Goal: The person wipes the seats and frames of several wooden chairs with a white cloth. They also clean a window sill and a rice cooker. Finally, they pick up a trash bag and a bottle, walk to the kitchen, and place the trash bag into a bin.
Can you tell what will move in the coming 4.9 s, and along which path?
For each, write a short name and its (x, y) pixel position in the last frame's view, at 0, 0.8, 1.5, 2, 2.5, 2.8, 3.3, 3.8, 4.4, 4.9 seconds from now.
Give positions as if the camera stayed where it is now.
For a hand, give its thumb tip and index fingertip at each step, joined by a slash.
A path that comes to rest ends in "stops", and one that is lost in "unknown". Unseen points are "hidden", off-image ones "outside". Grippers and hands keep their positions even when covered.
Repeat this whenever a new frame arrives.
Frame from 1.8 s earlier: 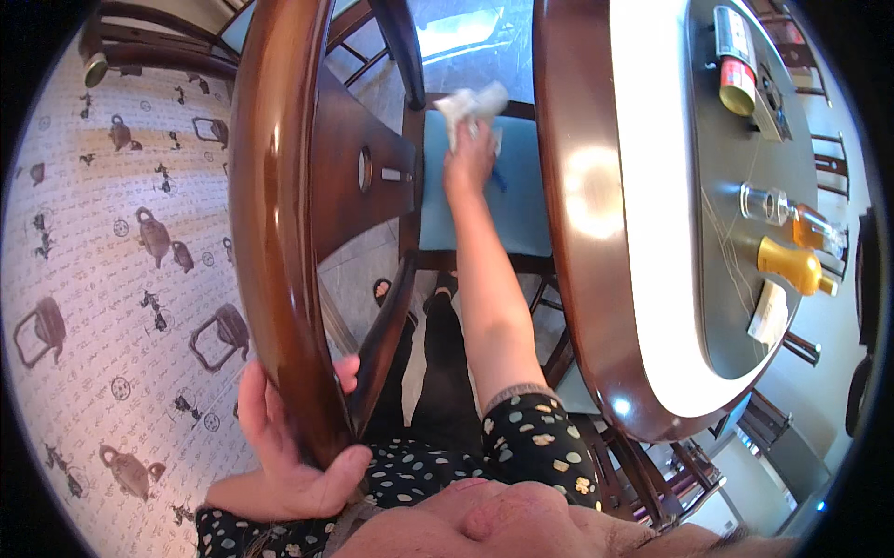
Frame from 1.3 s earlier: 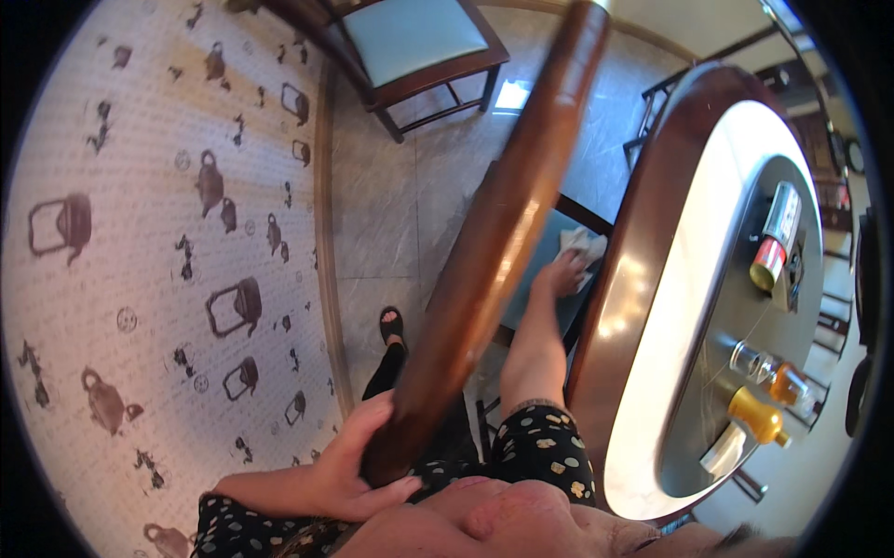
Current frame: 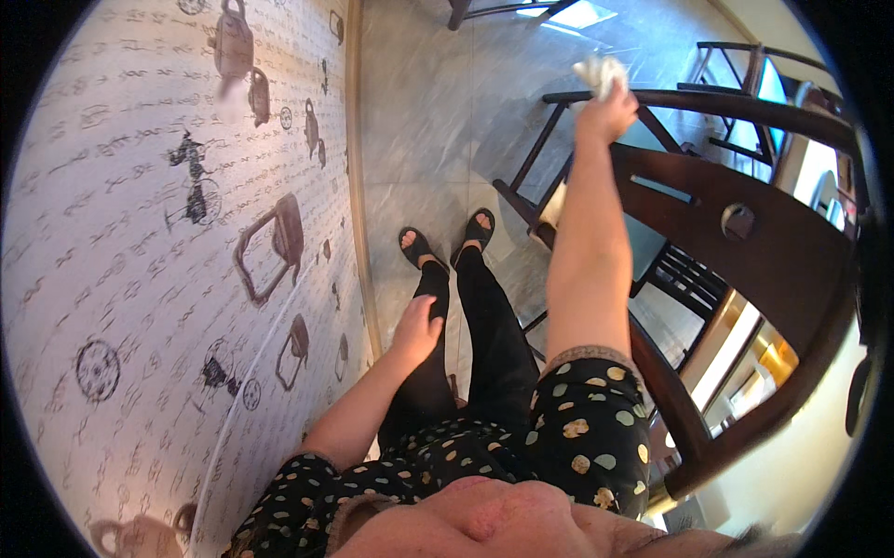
white cloth: (601, 75) (534, 195) outside (398, 55) outside outside outside outside outside outside
left hand: (438, 319)/(432, 297) (391, 57)/(379, 30) unknown
right hand: (599, 97)/(614, 81) (518, 215)/(539, 207) outside (416, 51)/(414, 50) outside outside outside outside outside outside

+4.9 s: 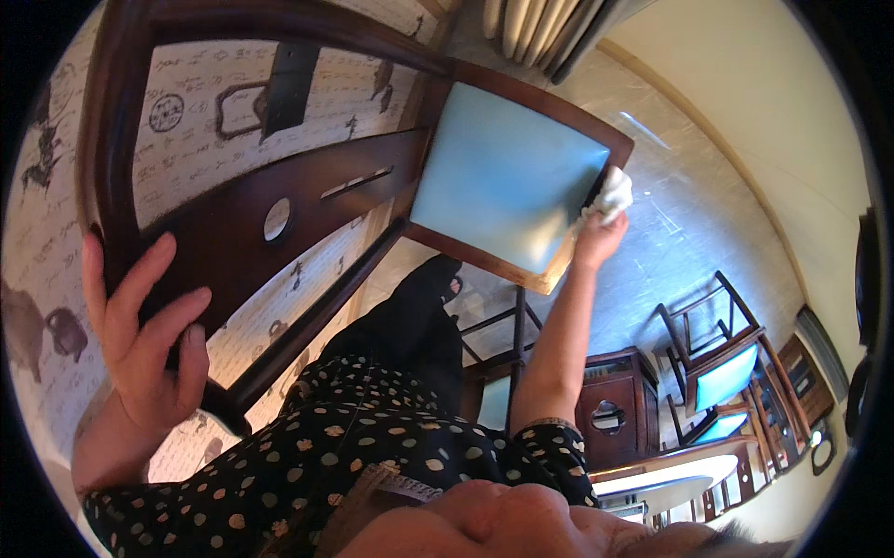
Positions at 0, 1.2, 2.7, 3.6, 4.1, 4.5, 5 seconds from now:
white cloth: (610, 195) (432, 244) (731, 363) hidden hidden hidden hidden
left hand: (169, 325)/(183, 298) (155, 289)/(171, 265) (805, 283)/(830, 240) unknown
right hand: (597, 211)/(614, 201) (441, 264)/(433, 251) (735, 363)/(730, 353) unknown

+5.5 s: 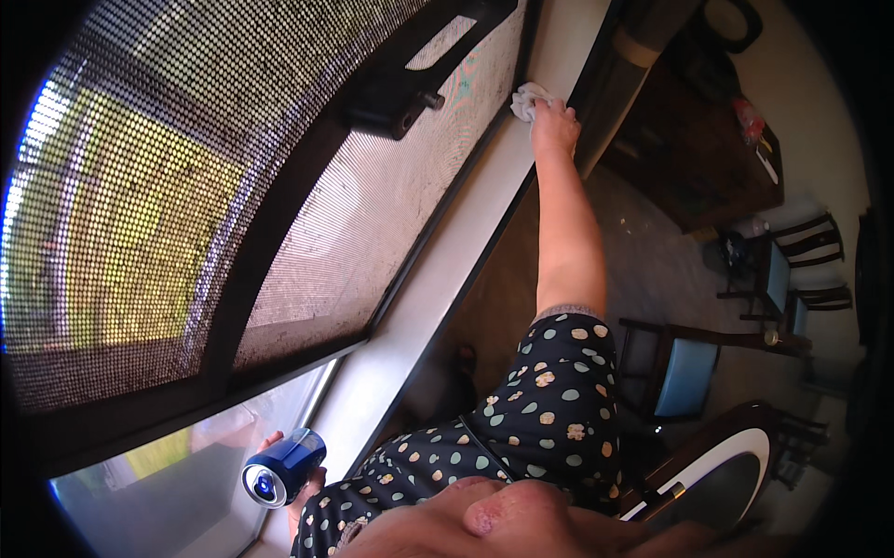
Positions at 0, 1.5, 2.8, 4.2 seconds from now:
white cloth: (529, 102) (394, 420) (623, 411) hidden
blue drink can: (285, 467) (273, 497) (580, 349) (802, 371)
left hand: (322, 467)/(264, 437) (315, 512)/(263, 456) (572, 375)/(587, 343) (809, 378)/(805, 371)
right hand: (542, 111)/(541, 106) (397, 405)/(378, 388) (624, 421)/(624, 424) (668, 400)/(665, 404)

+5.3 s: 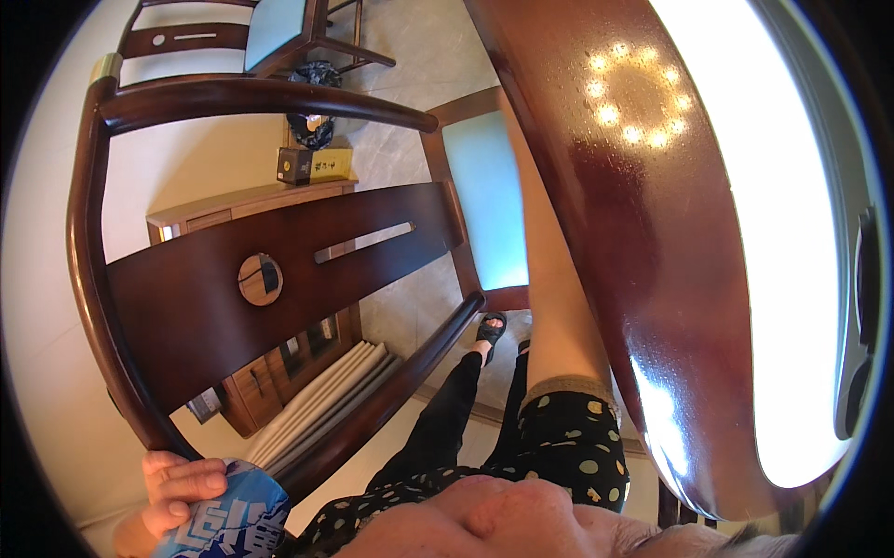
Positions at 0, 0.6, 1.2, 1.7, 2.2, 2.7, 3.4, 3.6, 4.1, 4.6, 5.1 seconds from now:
white cloth: hidden (459, 143) (526, 287) (459, 232) (401, 324) (454, 250) (519, 266) (464, 158) (477, 165) (505, 269) (552, 420)
blue drink can: (226, 519) (232, 519) (205, 532) (221, 540) (212, 538) (218, 542) (190, 536) (190, 542) (193, 548) (200, 496) (173, 351)
left hand: (210, 513)/(185, 499) (193, 540)/(183, 512) outside/(163, 462) outside/(159, 483) outside/(177, 475) outside/(173, 479) (271, 557)/(188, 498) (272, 554)/(171, 500) outside/(166, 502) (280, 530)/(201, 467) (217, 378)/(208, 333)
right hand: (487, 102)/(492, 95) (424, 148)/(424, 143) (517, 310)/(523, 296) (454, 231)/(467, 220) (413, 306)/(429, 291) (448, 249)/(463, 239) (485, 246)/(493, 234) (453, 180)/(460, 166) (476, 195)/(460, 176) (489, 290)/(482, 274) (557, 411)/(565, 411)

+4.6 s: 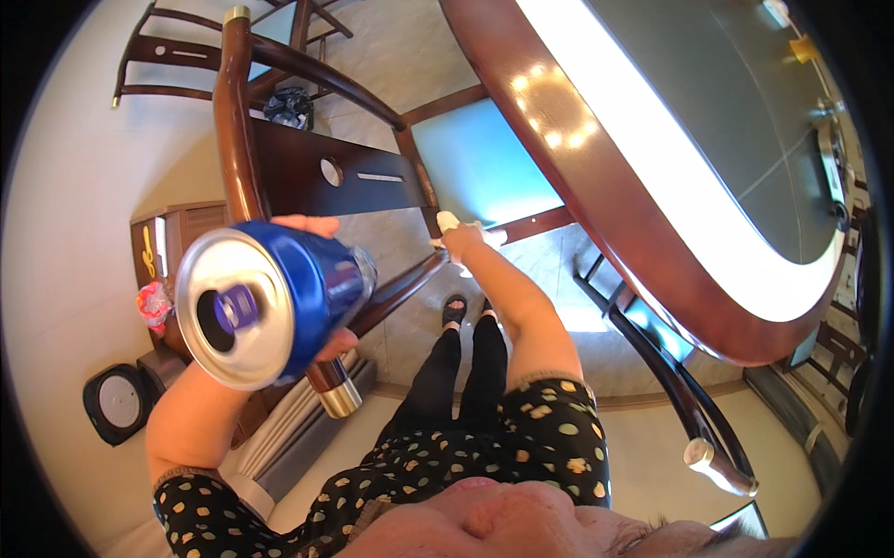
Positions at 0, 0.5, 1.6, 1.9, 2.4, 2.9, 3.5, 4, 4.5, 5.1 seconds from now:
white cloth: (465, 232) (533, 370) (597, 326) (646, 364) (640, 357) (679, 320) (720, 273) (670, 363) (625, 376) (593, 401)
blue drink can: (275, 300) (266, 190) (227, 156) (387, 169) (782, 418) (757, 483) (736, 449) (735, 434) (768, 424) (741, 496)
wooden chair with blue seat: (654, 335) (654, 335) (654, 335) (654, 335) (654, 335) (654, 335) (654, 335) (654, 335) (654, 335) (695, 407)
left hand: (353, 349)/(313, 224) (293, 225)/(293, 189) (239, 183)/(215, 141) (415, 230)/(370, 104) (791, 456)/(800, 386) (735, 509)/(778, 443) (738, 470)/(725, 405) (736, 451)/(730, 406) (767, 445)/(763, 398) (753, 511)/(747, 475)
right hand: (455, 250)/(446, 241) (535, 359)/(542, 360) (593, 325)/(595, 319) (654, 359)/(655, 360) (626, 365)/(631, 351) (649, 401)/(650, 400) (706, 291)/(710, 273) (667, 376)/(664, 367) (639, 348)/(642, 342) (605, 394)/(622, 374)

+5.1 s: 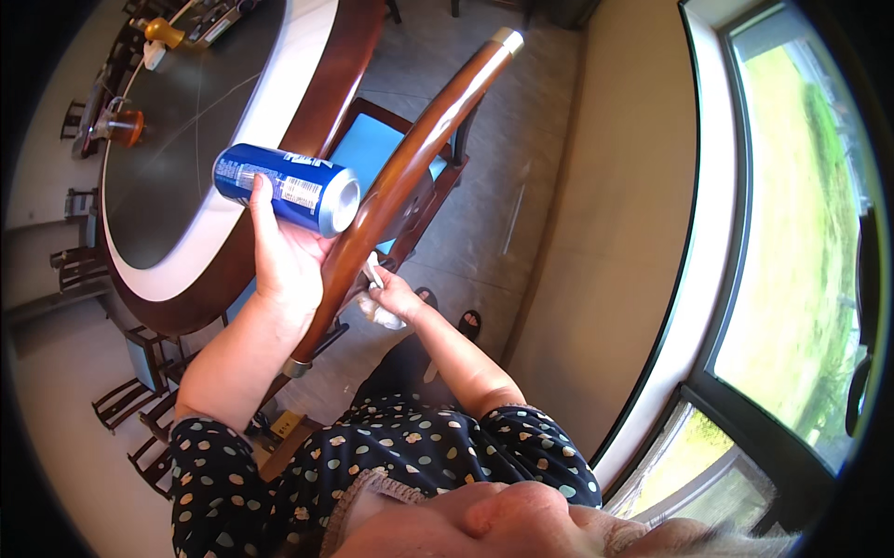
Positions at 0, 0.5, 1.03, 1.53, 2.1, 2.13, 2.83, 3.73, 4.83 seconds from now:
white cloth: (379, 301) (453, 299) (451, 175) (453, 181) (429, 351) (420, 352) (458, 302) (453, 233) (397, 262)
blue drink can: (286, 188) (328, 278) (308, 278) (310, 278) (403, 158) (403, 156) (167, 417) (185, 484) (191, 488)
wooden chair with blue seat: (391, 188) (394, 204) (389, 180) (398, 189) (358, 186) (358, 185) (389, 195) stops
left hand: (255, 177)/(300, 168) (320, 319)/(324, 229) (326, 343)/(306, 237) (330, 343)/(310, 238) (467, 197)/(437, 154) (475, 191)/(435, 144) (179, 420)/(178, 418) (187, 483)/(189, 479) (198, 488)/(198, 482)
right hand: (368, 291)/(362, 268) (455, 275)/(447, 266) (425, 175)/(432, 153) (439, 176)/(445, 169) (421, 330)/(429, 315) (418, 324)/(427, 308) (458, 281)/(465, 267) (450, 218)/(454, 217) (387, 246)/(408, 243)

